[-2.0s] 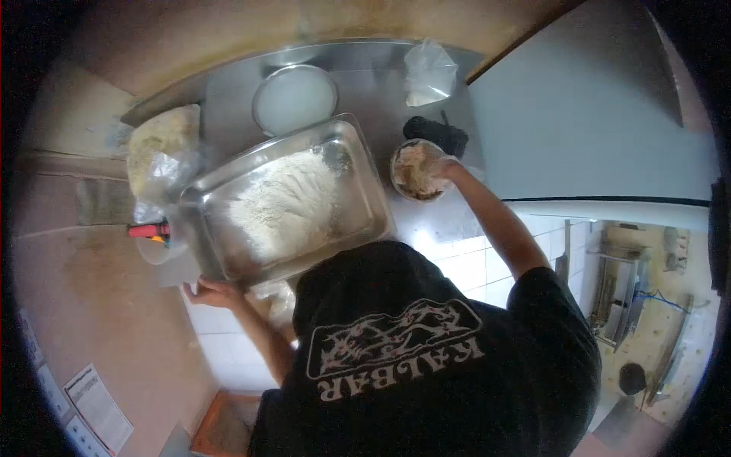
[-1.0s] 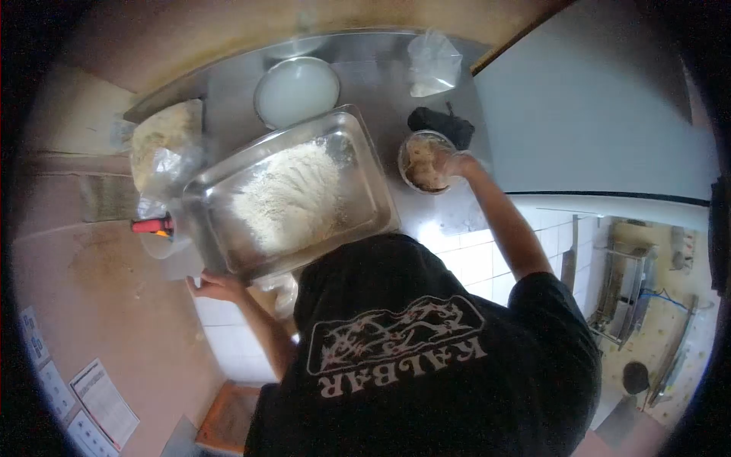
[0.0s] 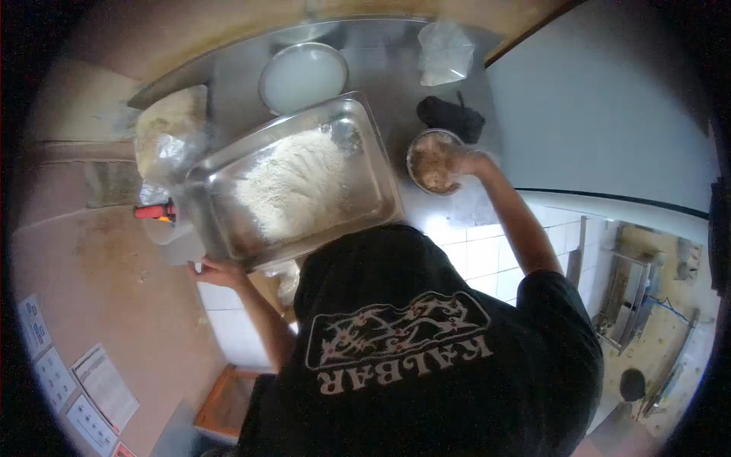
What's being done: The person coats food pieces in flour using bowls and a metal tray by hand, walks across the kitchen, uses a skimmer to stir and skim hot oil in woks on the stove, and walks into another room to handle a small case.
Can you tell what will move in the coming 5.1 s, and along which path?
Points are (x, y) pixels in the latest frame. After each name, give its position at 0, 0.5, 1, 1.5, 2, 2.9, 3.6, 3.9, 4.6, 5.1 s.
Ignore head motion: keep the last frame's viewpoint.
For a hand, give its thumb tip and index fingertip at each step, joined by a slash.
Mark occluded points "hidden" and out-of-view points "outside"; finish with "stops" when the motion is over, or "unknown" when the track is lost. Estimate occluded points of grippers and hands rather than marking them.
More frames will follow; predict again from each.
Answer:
battered food pieces: (433, 163) (434, 167) (433, 169) (436, 174) (435, 175) (432, 182) (432, 179) (434, 175) (434, 177) (432, 190)
right hand: (440, 180)/(429, 155) (426, 180)/(425, 155) (440, 185)/(433, 165) (426, 175)/(426, 160) (436, 189)/(433, 168) (429, 198)/(425, 175) (437, 198)/(431, 174) (423, 187)/(428, 165) (425, 191)/(424, 171) (435, 199)/(431, 183)

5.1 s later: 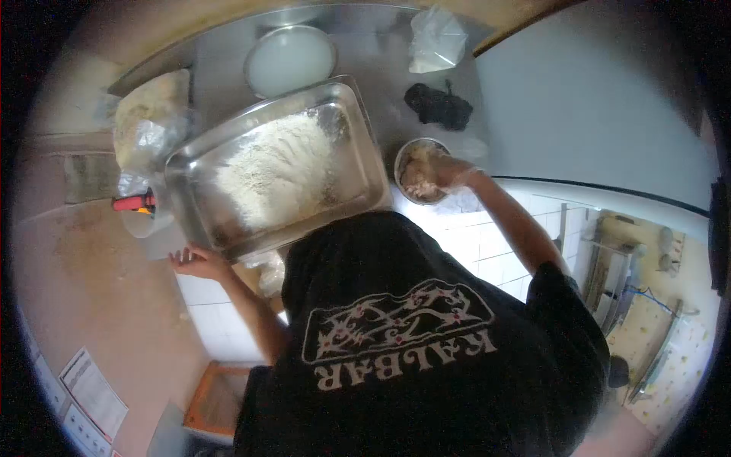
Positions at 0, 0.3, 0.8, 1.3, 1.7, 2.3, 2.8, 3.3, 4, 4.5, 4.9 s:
right hand: (424, 185)/(419, 169) (409, 177)/(412, 158) (428, 184)/(428, 171) (405, 167)/(409, 155) (419, 184)/(410, 156) (421, 182)/(419, 164) (400, 169)/(403, 156) (411, 179)/(404, 160) (401, 181)/(400, 158) (414, 173)/(418, 158) (415, 177)/(415, 163)

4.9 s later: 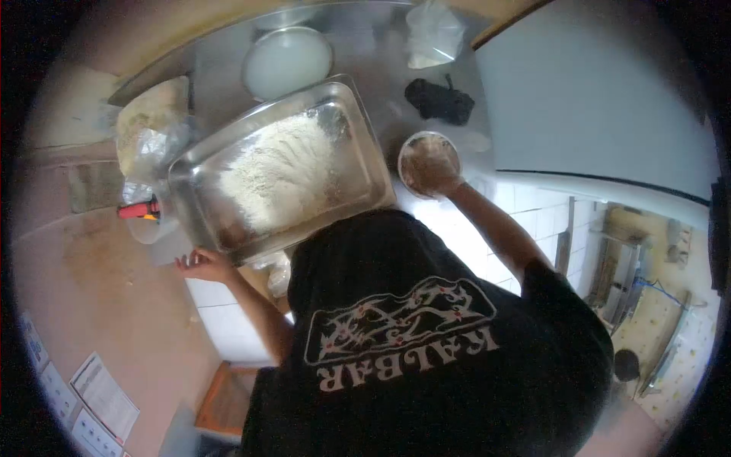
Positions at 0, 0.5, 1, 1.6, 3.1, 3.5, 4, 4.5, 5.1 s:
small metal batter bowl: (428, 165) (428, 165) (427, 174) (437, 163) (223, 168) (224, 166) (219, 175) (180, 189) (208, 207)
battered food pieces: (425, 165) (430, 168) (422, 173) (427, 164) (232, 165) (228, 157) (235, 170) (269, 162) (269, 172)
clear plastic glove: hidden hidden hidden hidden (262, 184) (241, 178) (253, 174) (296, 180) (278, 171)
left hand: (196, 247)/(178, 257) (285, 173)/(280, 157) (416, 148)/(409, 143) (419, 147)/(413, 139) (181, 175)/(181, 180) (184, 188)/(182, 196) (181, 195)/(182, 199) (151, 218)/(152, 222) (194, 210)/(187, 200)
right hand: (417, 174)/(417, 159) (439, 181)/(437, 153) (430, 189)/(428, 160) (425, 186)/(440, 146) (257, 206)/(246, 195) (227, 197)/(218, 179) (235, 190)/(226, 166) (269, 194)/(253, 178) (256, 137)/(233, 176)

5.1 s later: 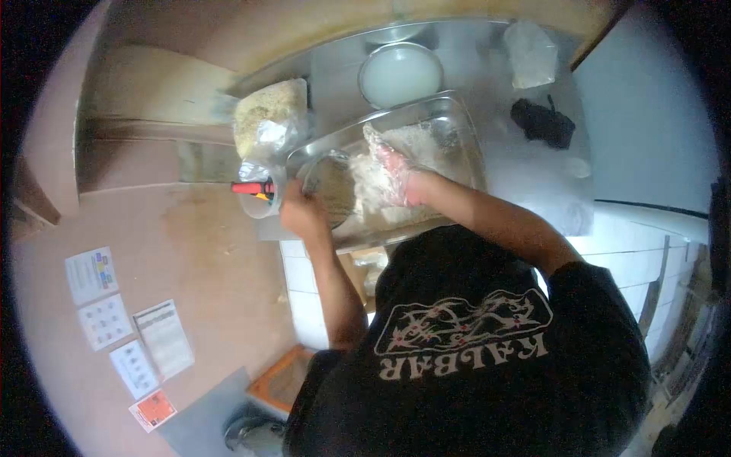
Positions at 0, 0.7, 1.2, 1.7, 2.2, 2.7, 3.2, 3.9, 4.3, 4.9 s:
small metal batter bowl: (324, 192) (289, 211) (289, 220) (319, 212) (299, 224) (483, 155) (553, 181) stops
clear plastic glove: (392, 171) (381, 155) (350, 149) (347, 154) (360, 118) (595, 190) (596, 258) (511, 174) (415, 149) (273, 293)
left hand: (310, 194)/(305, 183) (268, 225)/(265, 228) (266, 241)/(266, 240) (300, 213)/(298, 208) (276, 246)/(275, 247) (454, 167)/(450, 158) (537, 178)/(529, 165) (493, 188)/(489, 187) (366, 137)/(364, 138) (258, 293)/(255, 296)
right hand: (373, 139)/(349, 170) (345, 147)/(349, 152) (316, 146)/(327, 148) (317, 133)/(309, 154) (366, 65)/(333, 88) (617, 173)/(606, 155) (615, 254)/(615, 239) (502, 165)/(496, 154) (447, 164)/(443, 156) (484, 186)/(480, 176)

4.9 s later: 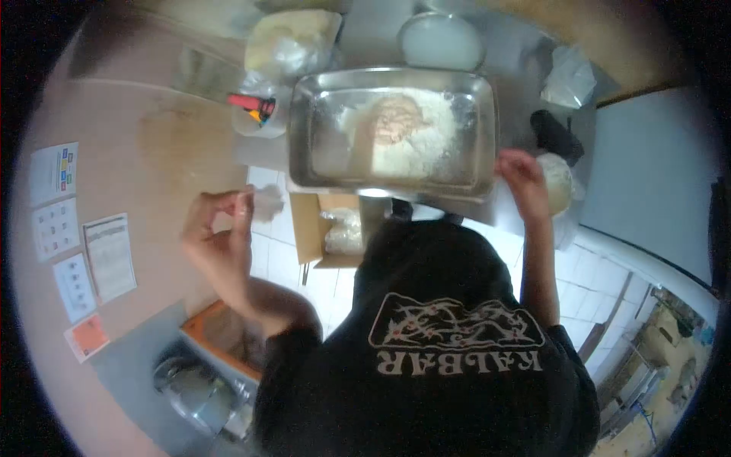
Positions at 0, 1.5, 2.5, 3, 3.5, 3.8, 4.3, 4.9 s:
clear plastic glove: (265, 202) (548, 353) (525, 451) (526, 448) (539, 431) (544, 446) outside outside
left hand: (247, 198)/(243, 200) (569, 349)/(570, 344) (529, 454)/(530, 452) (530, 450)/(532, 448) (545, 432)/(547, 430) (548, 447)/(549, 444) outside outside
right hand: (504, 165)/(502, 155) (464, 336)/(456, 337) (433, 400)/(434, 395) (466, 422)/(465, 420) outside outside outside outside

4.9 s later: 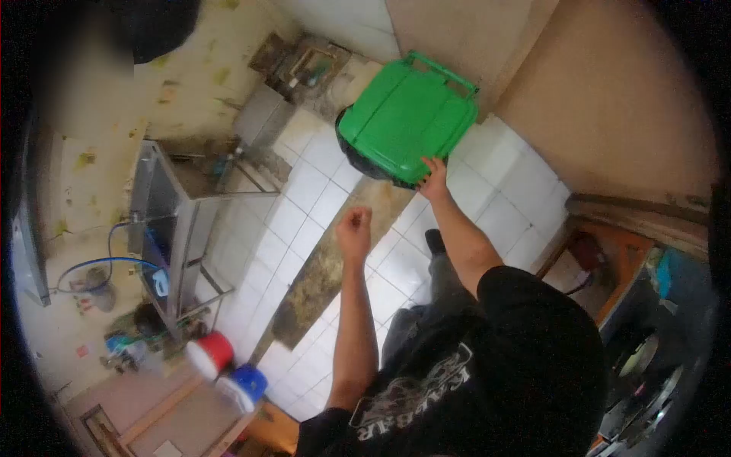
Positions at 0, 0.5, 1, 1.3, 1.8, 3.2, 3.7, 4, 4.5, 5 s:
clear plastic glove: (361, 251) (385, 165) hidden hidden hidden hidden hidden hidden hidden hidden
green trash bin lid: (409, 119) (407, 85) (413, 117) stops
left hand: (367, 210)/(367, 212) (374, 157)/(369, 157) (381, 328)/(376, 326) (383, 408)/(383, 406) (484, 419)/(485, 415) outside outside outside outside outside
right hand: (434, 152)/(422, 156) (500, 106)/(477, 102) (448, 223)/(443, 218) (458, 330)/(454, 324) (362, 400)/(363, 394) outside outside outside outside outside

